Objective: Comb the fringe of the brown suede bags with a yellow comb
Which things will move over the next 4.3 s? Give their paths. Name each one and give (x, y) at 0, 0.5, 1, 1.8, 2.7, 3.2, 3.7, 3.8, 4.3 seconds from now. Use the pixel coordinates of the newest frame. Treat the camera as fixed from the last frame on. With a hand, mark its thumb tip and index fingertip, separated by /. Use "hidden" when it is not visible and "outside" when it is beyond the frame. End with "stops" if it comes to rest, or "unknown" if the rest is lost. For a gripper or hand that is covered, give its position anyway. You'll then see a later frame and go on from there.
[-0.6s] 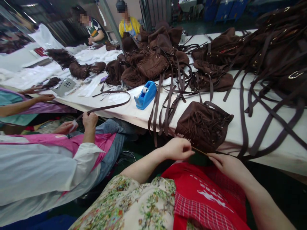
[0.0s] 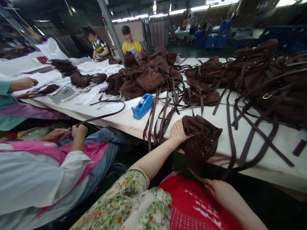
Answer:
yellow wide-tooth comb: (198, 176) (211, 192) (211, 177) (206, 129) (183, 161) (204, 138) (205, 130) (205, 131) (209, 133)
brown suede fringed bag: (201, 137) (200, 139) (192, 138) (192, 138) (192, 140) (190, 142) (192, 134) (191, 133) (188, 133)
left hand: (193, 136)/(183, 120) (190, 136)/(183, 121) (216, 169)/(203, 167) (205, 181)/(198, 174) (193, 123)/(195, 129) (201, 139)/(200, 146) (204, 125)/(204, 128) (204, 126)/(203, 127) (202, 133)/(201, 133)
right hand: (207, 185)/(202, 183) (225, 200)/(218, 201) (225, 189)/(214, 188) (214, 138)/(210, 137) (195, 168)/(188, 165) (214, 152)/(211, 157) (211, 139)/(207, 141) (211, 141)/(208, 144) (220, 146)/(217, 152)

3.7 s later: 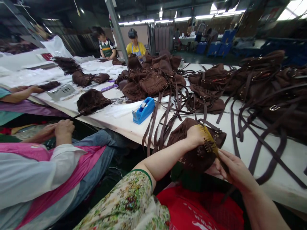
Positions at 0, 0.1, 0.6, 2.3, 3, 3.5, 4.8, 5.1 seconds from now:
yellow wide-tooth comb: (210, 141) (210, 142) (215, 145) (220, 165) (238, 146) (188, 146) (202, 172) (201, 147)
left hand: (209, 136)/(209, 138) (209, 136)/(207, 137) (206, 142)/(204, 143) (226, 155)/(222, 160) (206, 214)/(195, 200) (162, 144)/(165, 153) (199, 150)/(188, 149) (194, 173)/(185, 168)
right hand: (217, 152)/(212, 154) (217, 154)/(213, 157) (228, 162)/(223, 167) (233, 174)/(222, 175) (246, 162)/(236, 161) (195, 163)/(191, 161) (211, 174)/(211, 182) (211, 160)/(209, 162)

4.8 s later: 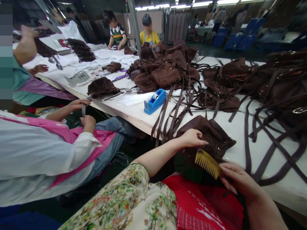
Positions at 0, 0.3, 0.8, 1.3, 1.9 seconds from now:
yellow wide-tooth comb: (210, 164) (211, 141) (205, 147) (193, 167) (206, 155)
left hand: (209, 143)/(198, 142) (202, 164)/(193, 159) (192, 133)/(198, 135) (198, 137)/(202, 135) (203, 137)/(197, 140)
right hand: (220, 167)/(217, 175) (221, 154)/(218, 157) (215, 158)/(212, 158) (205, 175)/(204, 180) (220, 168)/(217, 174)

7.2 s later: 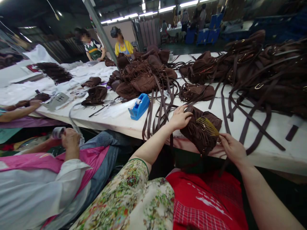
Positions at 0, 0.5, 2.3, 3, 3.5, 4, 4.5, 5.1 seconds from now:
yellow wide-tooth comb: (210, 128) (201, 146) (209, 134) (209, 130) (202, 138) (200, 153) (204, 148) (242, 151)
brown suede fringed bag: (201, 129) (202, 129) hidden (201, 125) (196, 125) stops
right hand: (220, 139)/(217, 138) (211, 152)/(208, 152) (215, 146)/(213, 147) (211, 136)/(209, 138) (210, 145)/(211, 144) (208, 157)/(207, 160) (212, 155)/(209, 156) (241, 163)/(239, 164)

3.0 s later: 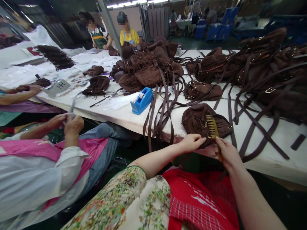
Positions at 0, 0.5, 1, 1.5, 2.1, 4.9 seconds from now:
yellow wide-tooth comb: (213, 130) (205, 138) (200, 153) (205, 148) (246, 156) (210, 155)
left hand: (207, 140)/(199, 145) (195, 131)/(196, 139) (208, 131)/(209, 139) (211, 133)/(203, 139) (210, 135)/(202, 129) (213, 127)/(204, 130)
right hand: (215, 137)/(211, 139) (212, 146)/(213, 145) (209, 158)/(208, 161) (213, 157)/(210, 157) (245, 168)/(241, 169) (215, 157)/(215, 164)

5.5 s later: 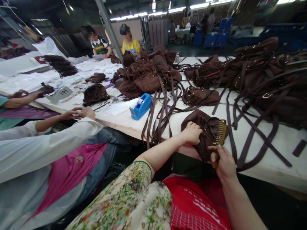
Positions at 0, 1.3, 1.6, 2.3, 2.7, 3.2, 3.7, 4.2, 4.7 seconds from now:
yellow wide-tooth comb: (221, 135) (200, 152) (202, 148) (206, 157) (208, 155) (207, 155) (219, 139) (194, 154) (199, 155)
brown suede fringed bag: (203, 132) (205, 135) (210, 139) (212, 139) (212, 140) (211, 140) (208, 140) (212, 142) (215, 140)
left hand: (198, 138)/(201, 134) (199, 132)/(201, 140) (203, 135)/(201, 145) (206, 134)/(202, 142) (209, 136)/(196, 140) (204, 138)/(201, 139) (192, 126)/(187, 139) (201, 125)/(204, 137) (204, 140)/(196, 140)
right hand: (218, 146)/(213, 149) (208, 159)/(209, 166) (209, 156)/(210, 163) (214, 169)/(214, 173) (215, 168)/(221, 169) (215, 163)/(219, 172) (219, 151)/(221, 155) (201, 162)/(209, 166) (204, 165)/(209, 172)

